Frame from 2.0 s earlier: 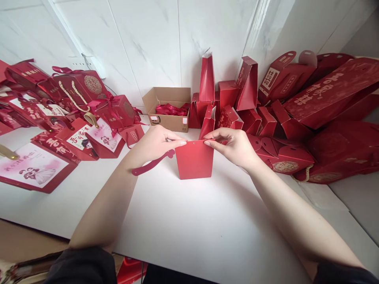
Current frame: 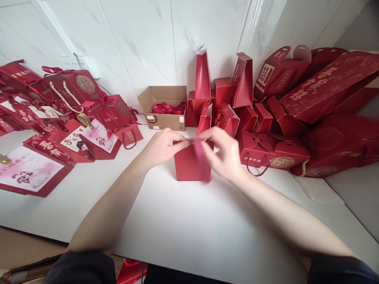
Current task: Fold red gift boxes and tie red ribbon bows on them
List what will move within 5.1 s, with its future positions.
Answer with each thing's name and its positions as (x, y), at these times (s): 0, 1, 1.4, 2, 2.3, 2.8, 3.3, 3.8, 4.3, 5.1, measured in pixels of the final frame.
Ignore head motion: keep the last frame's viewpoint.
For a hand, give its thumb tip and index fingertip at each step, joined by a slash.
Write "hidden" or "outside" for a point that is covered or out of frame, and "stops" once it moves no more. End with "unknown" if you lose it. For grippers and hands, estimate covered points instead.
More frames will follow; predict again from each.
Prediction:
red gift box with window: (192, 162) (198, 163) (199, 162) (198, 162) (198, 164) (200, 164) stops
red handle strap: (201, 155) (195, 130) (194, 130) (194, 130) (194, 131) (195, 134) (197, 135) (199, 135) stops
left hand: (191, 142)/(190, 149) (192, 139)/(195, 140) (194, 141)/(197, 144) (193, 142)/(193, 148) (192, 145)/(190, 152) (196, 146)/(192, 154) (197, 147)/(198, 150) (198, 147)/(198, 148) (199, 147)/(199, 152) (203, 151)/(206, 150)
right hand: (201, 141)/(196, 143) (200, 139)/(209, 150) (202, 139)/(205, 149) (205, 146)/(206, 144) (204, 147)/(206, 146) (206, 149)/(207, 148) (205, 147)/(207, 142) (206, 147)/(206, 145) (208, 149)/(205, 146) (204, 149)/(207, 153)

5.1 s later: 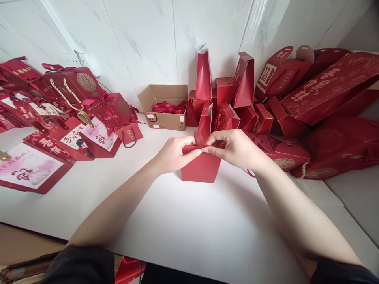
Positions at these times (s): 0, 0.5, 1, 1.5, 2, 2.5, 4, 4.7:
red gift box with window: (201, 163) (199, 170) (200, 178) (197, 186) (197, 184) (198, 183) (200, 162) (197, 163)
red handle strap: (199, 137) (195, 143) (194, 154) (193, 160) (194, 160) (194, 158) (200, 132) (198, 139)
left hand: (203, 151)/(206, 150) (199, 158)/(202, 157) (197, 170)/(200, 167) (195, 178)/(196, 174) (196, 175)/(195, 171) (198, 171)/(196, 165) (194, 146)/(193, 148) (194, 148)/(186, 156)
right hand: (204, 148)/(207, 153) (211, 145)/(209, 143) (205, 153)/(209, 151) (203, 160)/(208, 168) (209, 162)/(214, 172) (209, 164)/(206, 171) (202, 143)/(204, 145) (204, 148)/(206, 156)

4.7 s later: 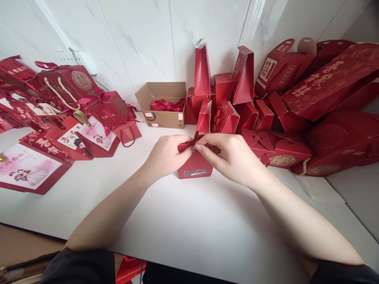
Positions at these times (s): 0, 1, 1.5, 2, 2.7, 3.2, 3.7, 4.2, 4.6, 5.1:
red handle strap: (196, 137) (200, 134) (199, 134) (198, 134) (194, 130) stops
left hand: (192, 146)/(184, 154) (192, 144)/(192, 145) (196, 145)/(195, 148) (194, 145)/(191, 149) (191, 142)/(188, 147) (190, 141)/(185, 147) (189, 140)/(189, 142) (189, 140)/(188, 147) stops
right hand: (202, 147)/(203, 154) (204, 140)/(205, 142) (204, 141)/(206, 143) (203, 143)/(206, 143) (200, 139)/(199, 138) (197, 139)/(197, 137) (196, 139)/(195, 141) (196, 140)/(195, 142) (196, 140)/(197, 141) (194, 143)/(196, 141)

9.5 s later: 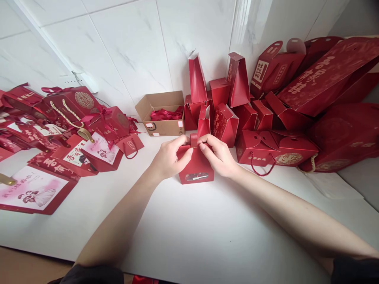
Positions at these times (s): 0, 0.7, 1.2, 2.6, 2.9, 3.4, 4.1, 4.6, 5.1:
left hand: (192, 150)/(194, 149) (188, 148)/(184, 156) (189, 149)/(190, 154) (201, 154)/(201, 150) (202, 155)/(201, 154) (198, 151)/(198, 151) (192, 145)/(188, 155) (193, 144)/(183, 156) (191, 145)/(187, 156)

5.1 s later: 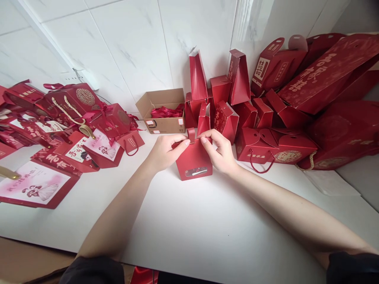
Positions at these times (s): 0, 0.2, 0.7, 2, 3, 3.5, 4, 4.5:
red gift box with window: (194, 159) (194, 160) (194, 160) (195, 160) (194, 164) (195, 160) (194, 160) (192, 152)
red handle strap: (191, 135) (192, 135) (192, 135) (193, 135) (192, 136) (192, 133) (191, 134) (189, 125)
left hand: (190, 142)/(186, 153) (191, 143)/(190, 149) (192, 144)/(186, 152) (193, 144)/(194, 142) (198, 149)/(196, 147) (190, 145)/(186, 142) (190, 144)/(185, 144) (186, 138)/(182, 134)
right hand: (203, 139)/(199, 142) (200, 142)/(198, 144) (198, 143)/(199, 145) (201, 142)/(199, 140) (198, 143)/(191, 136) (201, 140)/(198, 138) (201, 140)/(198, 141) (200, 145)/(200, 134)

